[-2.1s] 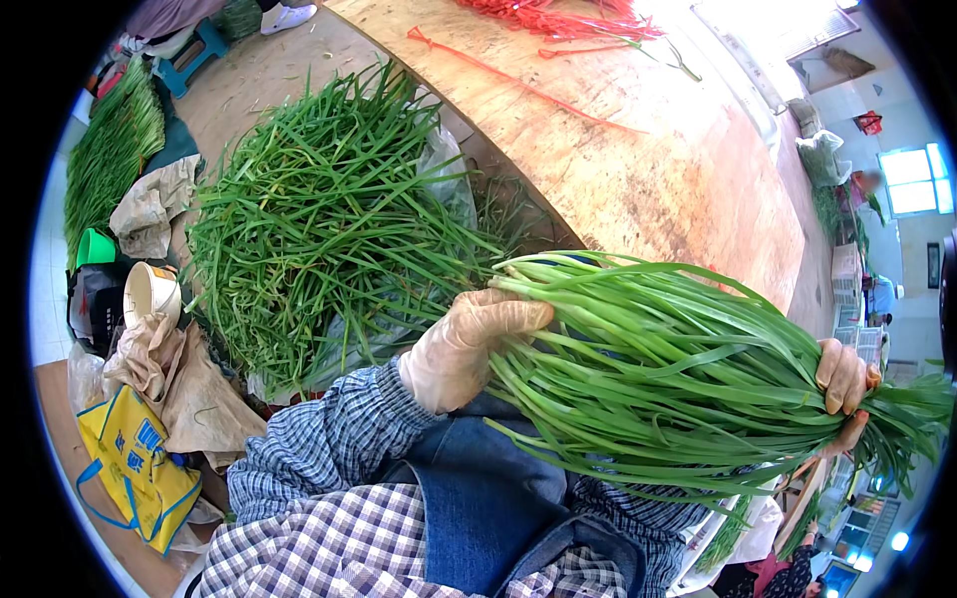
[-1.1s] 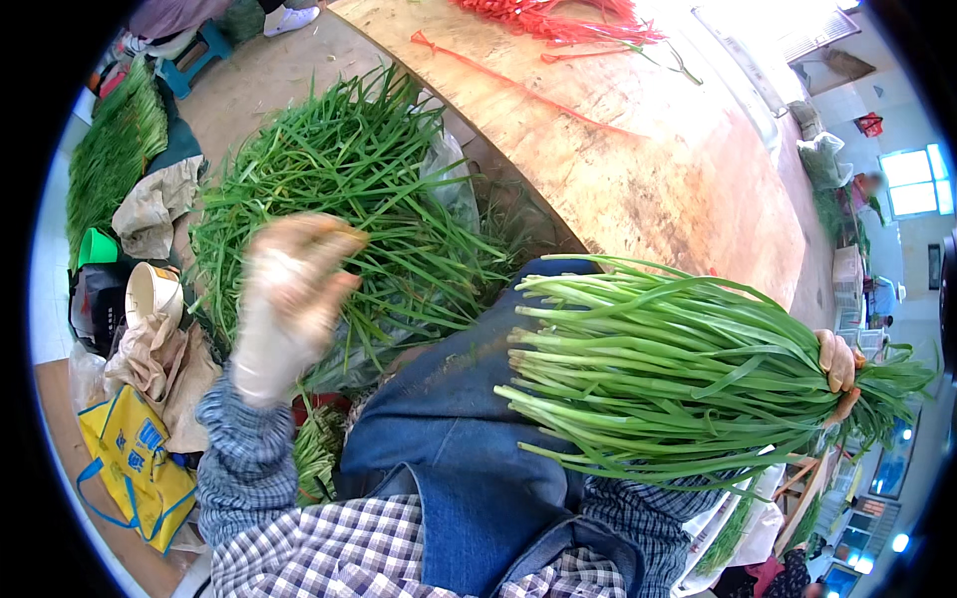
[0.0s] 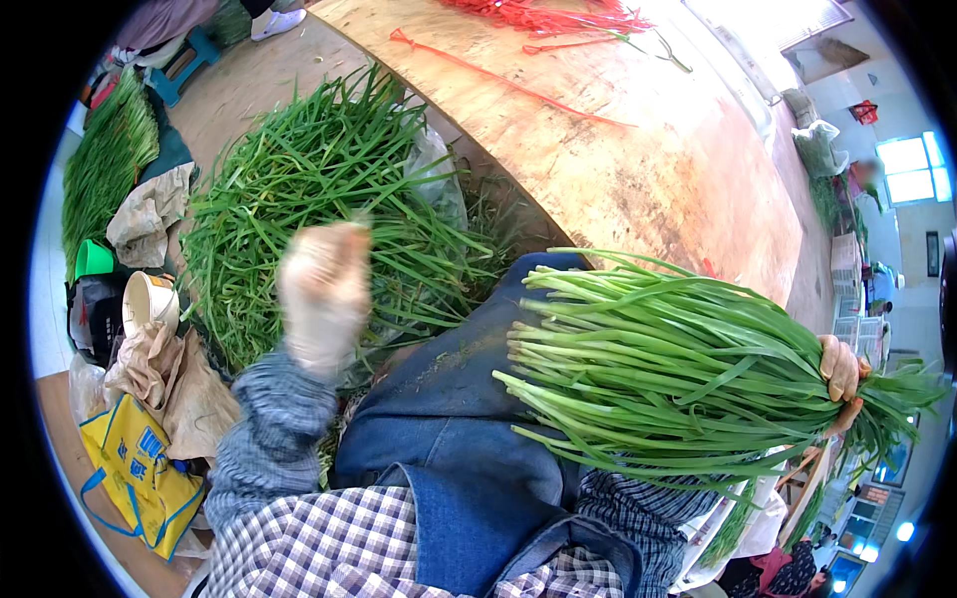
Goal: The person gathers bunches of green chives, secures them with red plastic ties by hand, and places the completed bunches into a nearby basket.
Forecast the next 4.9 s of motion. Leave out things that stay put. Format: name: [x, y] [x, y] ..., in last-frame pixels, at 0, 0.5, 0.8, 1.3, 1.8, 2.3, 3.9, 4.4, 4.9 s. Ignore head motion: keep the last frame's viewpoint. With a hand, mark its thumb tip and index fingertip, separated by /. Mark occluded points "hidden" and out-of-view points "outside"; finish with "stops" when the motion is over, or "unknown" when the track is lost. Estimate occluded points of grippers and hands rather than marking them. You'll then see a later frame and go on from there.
bunch of green chives: [703, 371] [704, 364] [712, 356] [709, 342] [722, 339] [713, 335] [696, 314] [689, 256] [648, 224]
left hand: [383, 248]/[378, 228] [539, 363]/[548, 341] [571, 369]/[580, 337] [318, 225]/[325, 193] [584, 333]/[617, 334] [586, 343]/[625, 317] [598, 348]/[613, 336] [591, 269]/[583, 275] [254, 233]/[262, 217]
right hand: [860, 412]/[867, 374] [862, 385]/[848, 379] [864, 371]/[849, 366] [861, 341]/[855, 328] [849, 317]/[842, 311] [824, 291]/[818, 293] [815, 297]/[809, 286] [800, 219]/[790, 214] [765, 184]/[766, 183]

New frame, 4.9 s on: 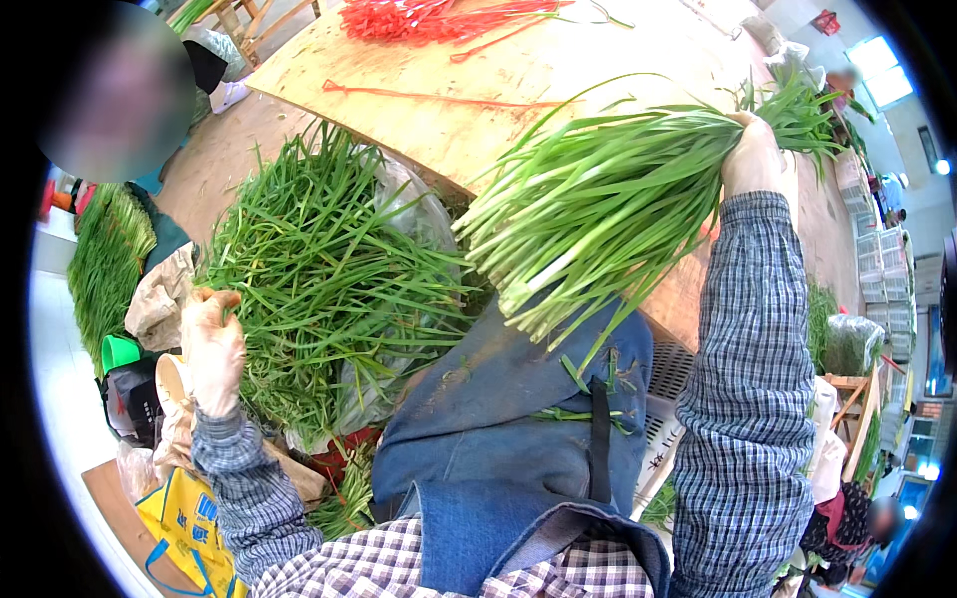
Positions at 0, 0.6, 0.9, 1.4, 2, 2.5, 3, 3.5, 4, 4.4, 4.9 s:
bunch of green chives: [628, 194] [611, 207] [570, 204] [577, 200] [600, 226] [695, 315] [602, 268] [598, 242] [602, 256] [603, 243] [670, 230]
left hand: [251, 303]/[255, 288] [478, 241]/[479, 232] [349, 257]/[339, 271] [513, 304]/[535, 277] [311, 342]/[302, 336] [509, 264]/[522, 238] [492, 309]/[539, 287] [531, 317]/[537, 274] [537, 307]/[542, 276] [552, 285]/[553, 272] [611, 412]/[601, 287]
right hand: [733, 121]/[735, 119] [710, 141]/[710, 116] [687, 124]/[690, 108] [695, 109]/[699, 119] [717, 121]/[710, 112] [840, 197]/[817, 157] [676, 100]/[636, 90] [839, 80]/[805, 66] [638, 391]/[609, 378] [646, 327]/[600, 295] [621, 365]/[625, 292]

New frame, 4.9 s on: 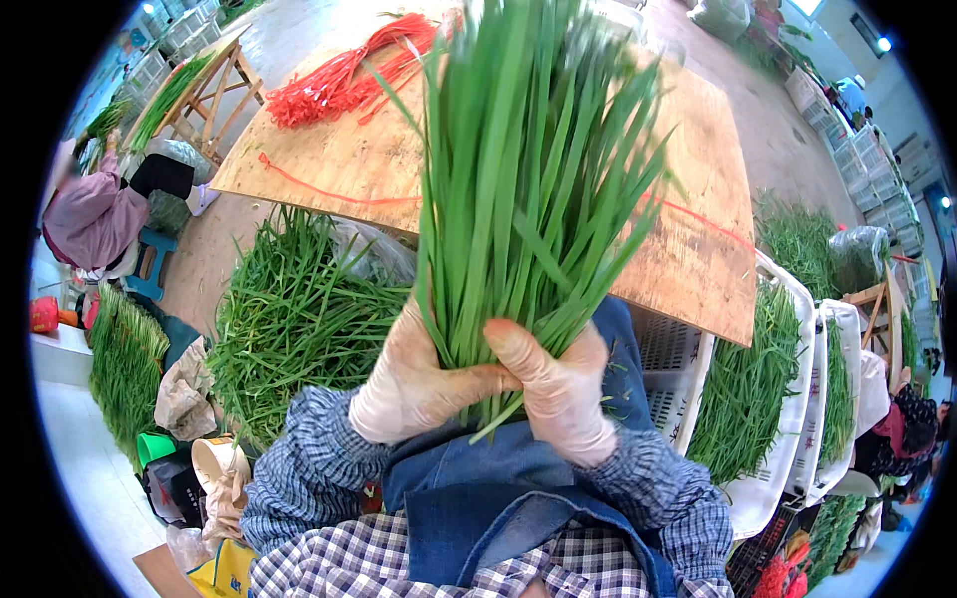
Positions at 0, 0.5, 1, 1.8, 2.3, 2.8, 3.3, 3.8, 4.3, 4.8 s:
bunch of green chives: [523, 194] outside [576, 32] [601, 42] [739, 163] [719, 184] [709, 188] [708, 189] [703, 198] [690, 192]
single red plastic tie: [332, 193] [332, 193] [332, 193] [332, 193] [332, 193] [332, 193] [337, 202] [374, 86] hidden hidden
left hand: [527, 377]/[487, 267] [557, 90]/[523, 10] [587, 145]/[572, 69] [606, 113]/[603, 92] [768, 173]/[744, 189] [735, 198]/[696, 206] [329, 203]/[354, 172] [380, 86]/[381, 79] [628, 207]/[631, 195] [604, 170]/[611, 161]
right hand: [499, 324]/[516, 265] [547, 19]/outside [555, 109]/[573, 72] [593, 79]/[587, 69] [752, 176]/[740, 177] [729, 209]/[720, 209] [761, 212]/[754, 223] [764, 226]/[752, 226] [741, 235]/[741, 234] [724, 212]/[726, 216]

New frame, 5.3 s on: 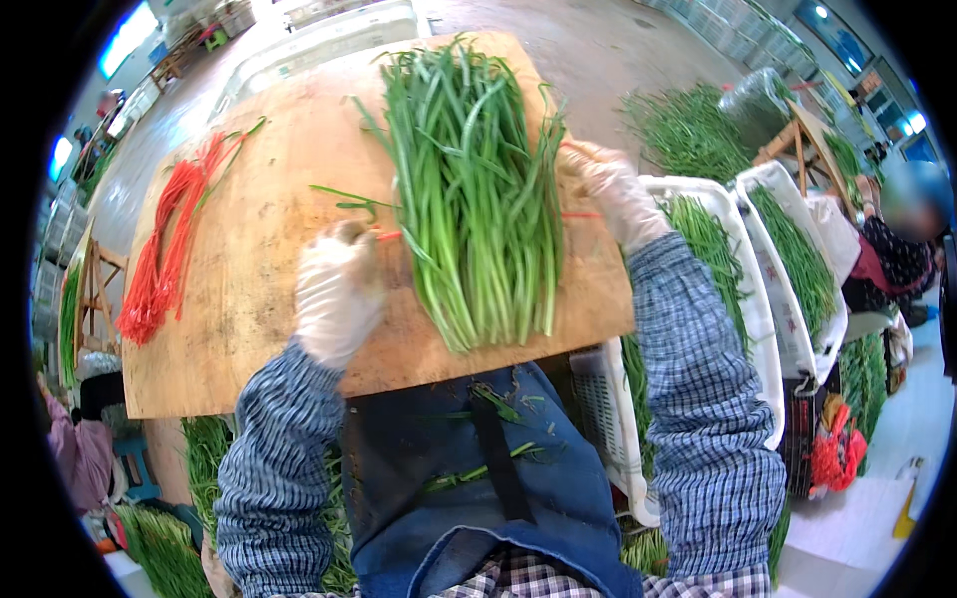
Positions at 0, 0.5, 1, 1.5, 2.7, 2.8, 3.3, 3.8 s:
bunch of green chives: hidden hidden [615, 304] [594, 281] [595, 296] [606, 295] [642, 330] [650, 337]
left hand: [373, 265]/[379, 240] [563, 419]/[578, 410] [554, 415]/[563, 407] [562, 412]/[568, 404] [555, 385]/[553, 372] [552, 378]/[551, 365] [623, 325]/[627, 274] [628, 333]/[632, 282]
right hand: [566, 156]/[565, 151] [731, 368]/[730, 361] [597, 243]/[626, 222] [590, 237]/[594, 238] [593, 245]/[589, 240] [603, 252]/[600, 244] [654, 310]/[663, 283] [644, 326]/[679, 269]

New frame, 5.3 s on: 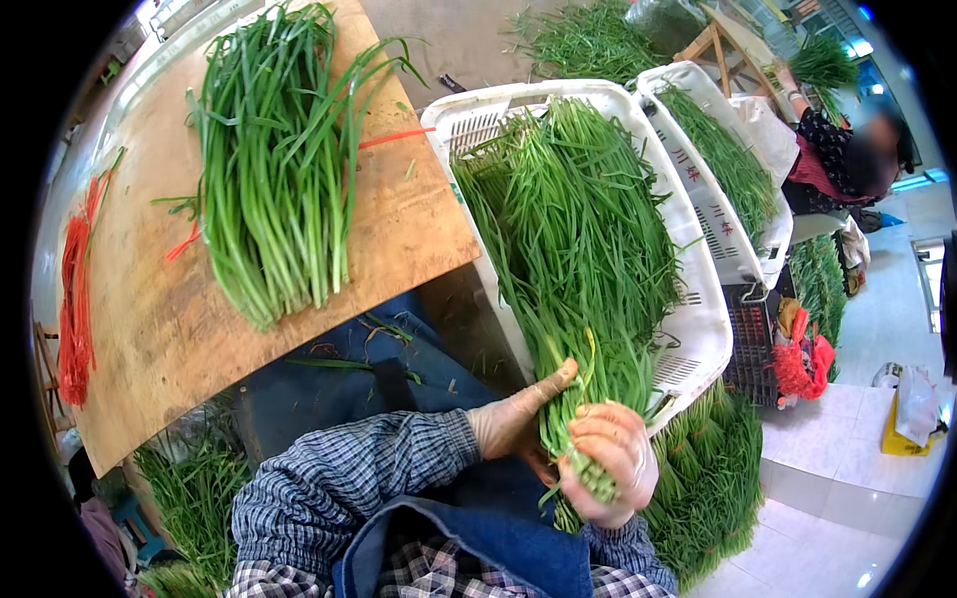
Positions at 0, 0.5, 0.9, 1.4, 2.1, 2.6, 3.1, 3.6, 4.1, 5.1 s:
bunch of green chives: [591, 359] [142, 450] [158, 448] [184, 435] [168, 435] [154, 461] hidden hidden hidden hidden
left hand: [566, 358]/[589, 405] [169, 547]/[188, 488] [213, 513]/[208, 471] [174, 513]/[187, 469] [188, 489]/[190, 438] [146, 494]/[139, 421] unknown
right hand: [566, 461]/[588, 442] outside [303, 581]/[256, 582] [296, 397]/[312, 357] [173, 459]/[180, 409] [139, 450]/[142, 409] unknown

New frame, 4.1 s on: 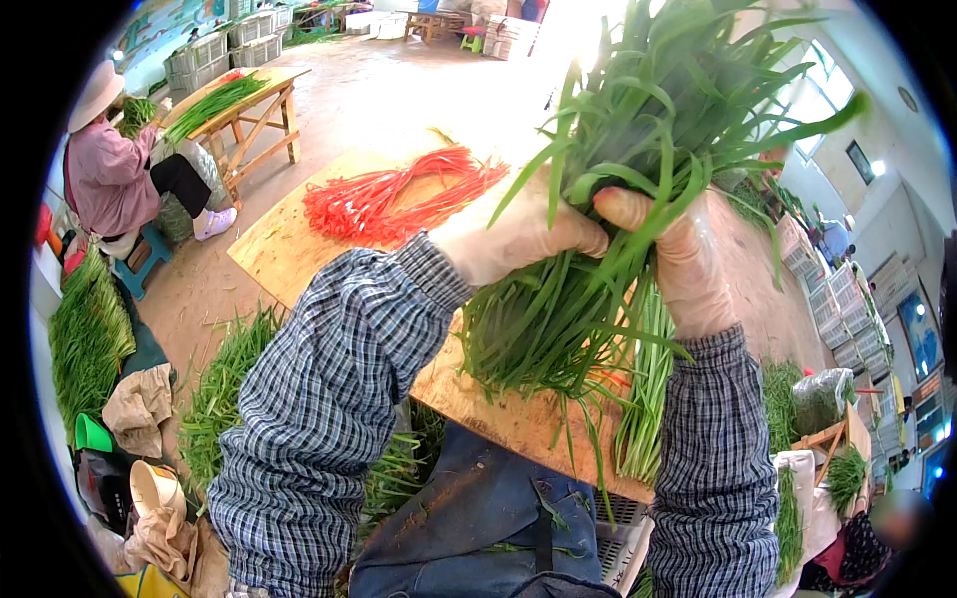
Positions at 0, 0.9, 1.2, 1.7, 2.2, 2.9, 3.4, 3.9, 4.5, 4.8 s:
bunch of green chives: [606, 224] [641, 253] [604, 249] [607, 253] [572, 255] [567, 261] [560, 259] [571, 233] [597, 185] [561, 206]
left hand: [614, 247]/[621, 204] [351, 406]/[346, 369] [343, 479]/[333, 445] [350, 483]/[346, 453] [513, 446]/[529, 417] [569, 387]/[576, 355] [561, 379]/[562, 365] [492, 404]/[491, 393] [340, 445]/[336, 392] [414, 400]/[429, 381]
right hand: [602, 212]/[600, 177] [701, 143]/[686, 144] [670, 123]/[663, 133] [655, 166]/[665, 176] [643, 162]/[653, 170] [624, 167]/[639, 173] [627, 182]/[631, 175] [686, 179]/[700, 161] [738, 148]/[722, 133] [723, 165]/[703, 148]

